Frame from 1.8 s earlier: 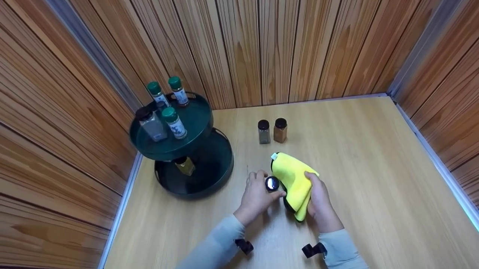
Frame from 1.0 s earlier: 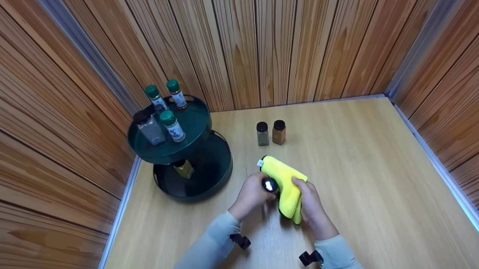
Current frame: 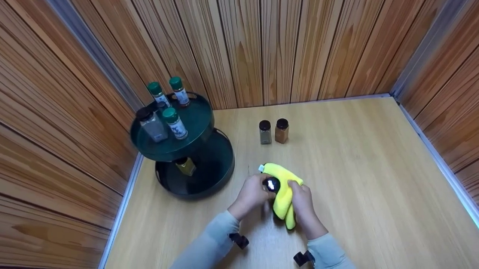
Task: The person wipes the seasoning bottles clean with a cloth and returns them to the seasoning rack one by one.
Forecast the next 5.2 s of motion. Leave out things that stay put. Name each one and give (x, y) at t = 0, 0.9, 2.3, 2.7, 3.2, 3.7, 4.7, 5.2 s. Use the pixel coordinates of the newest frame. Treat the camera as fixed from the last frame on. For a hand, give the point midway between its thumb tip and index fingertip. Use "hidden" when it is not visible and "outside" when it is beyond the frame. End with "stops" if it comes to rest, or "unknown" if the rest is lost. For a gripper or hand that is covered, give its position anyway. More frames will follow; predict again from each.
yellow cleaning cloth: (284, 191) (286, 189) (294, 188) (299, 179) (290, 186) (297, 176) (303, 177) (304, 178)
black-capped jar of white seasoning: (272, 187) (272, 187) (272, 175) (276, 177) (270, 173) (269, 181) (240, 173) (225, 169)
left hand: (277, 188) (279, 189) (274, 172) (276, 174) (273, 172) (275, 180) (246, 172) (231, 166)
right hand: (291, 184) (292, 181) (306, 178) (311, 173) (300, 174) (310, 168) (316, 171) (318, 172)

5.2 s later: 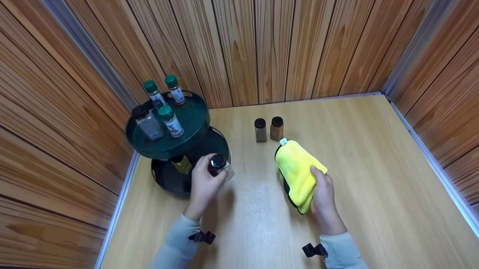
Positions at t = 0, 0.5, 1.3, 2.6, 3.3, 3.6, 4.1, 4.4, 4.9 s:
black-capped jar of white seasoning: (221, 166) (210, 165) (201, 161) (197, 160) stops
left hand: (227, 164) (214, 161) (205, 156) (204, 156) (202, 159) (200, 155) (212, 144) (217, 140) (232, 133)
right hand: (312, 168) (311, 168) (315, 168) (320, 164) stops

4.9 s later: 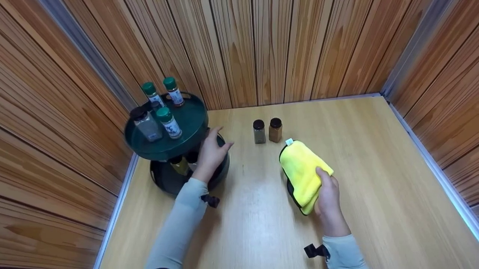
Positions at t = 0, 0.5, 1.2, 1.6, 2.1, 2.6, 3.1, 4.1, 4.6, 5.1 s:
yellow cleaning cloth: (303, 176) (303, 175) (297, 174) (298, 175) (299, 174) (300, 174) (303, 174) (303, 172) (298, 172) (291, 174)
black-capped jar of gray-green seasoning: (259, 132) (259, 132) (259, 132) (259, 132) (259, 132) (259, 133) (260, 134) (264, 175) (267, 183) (267, 184)
left hand: (231, 134) (246, 129) (258, 131) (259, 129) (260, 129) (263, 130) (264, 134) (268, 174) (272, 182) (273, 184)
right hand: (318, 167) (318, 167) (312, 167) (312, 168) (314, 167) (315, 165) (316, 167) (316, 166) (310, 166) (300, 169)

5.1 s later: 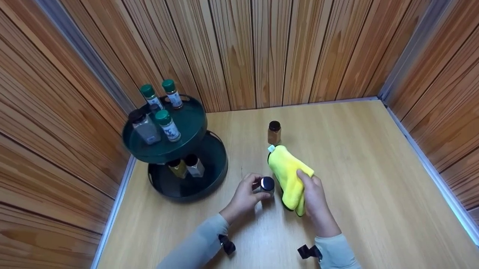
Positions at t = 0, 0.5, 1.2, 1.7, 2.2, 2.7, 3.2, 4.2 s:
yellow cleaning cloth: (290, 177) (271, 179) (266, 185) (263, 176) (264, 183) (275, 183) (279, 191) (281, 189)
right hand: (299, 173) (276, 180) (275, 192) (264, 186) (271, 190) (281, 183) (284, 182) (289, 179)

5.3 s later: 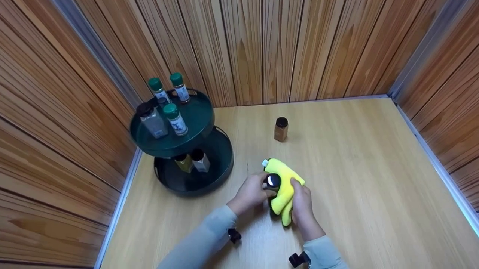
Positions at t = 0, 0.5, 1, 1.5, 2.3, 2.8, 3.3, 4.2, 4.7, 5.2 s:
yellow cleaning cloth: (285, 188) (287, 180) (288, 187) (293, 183) (295, 177) (289, 175) (283, 185) stops
right hand: (293, 180) (295, 174) (295, 177) (303, 174) (306, 170) (300, 168) (290, 178) (292, 179) stops

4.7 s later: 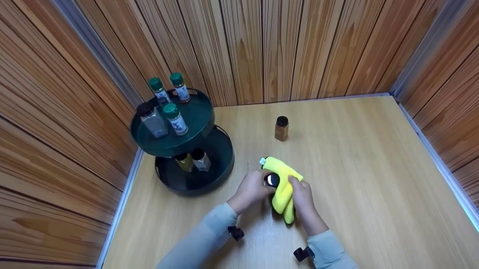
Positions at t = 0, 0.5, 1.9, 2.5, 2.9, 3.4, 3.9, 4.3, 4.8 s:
yellow cleaning cloth: (284, 186) (284, 186) (290, 185) (293, 181) (293, 180) (286, 181) (285, 187) (284, 185) (289, 179)
right hand: (292, 180) (293, 181) (296, 178) (301, 176) (303, 174) (293, 176) (292, 177) (293, 181) (298, 173)

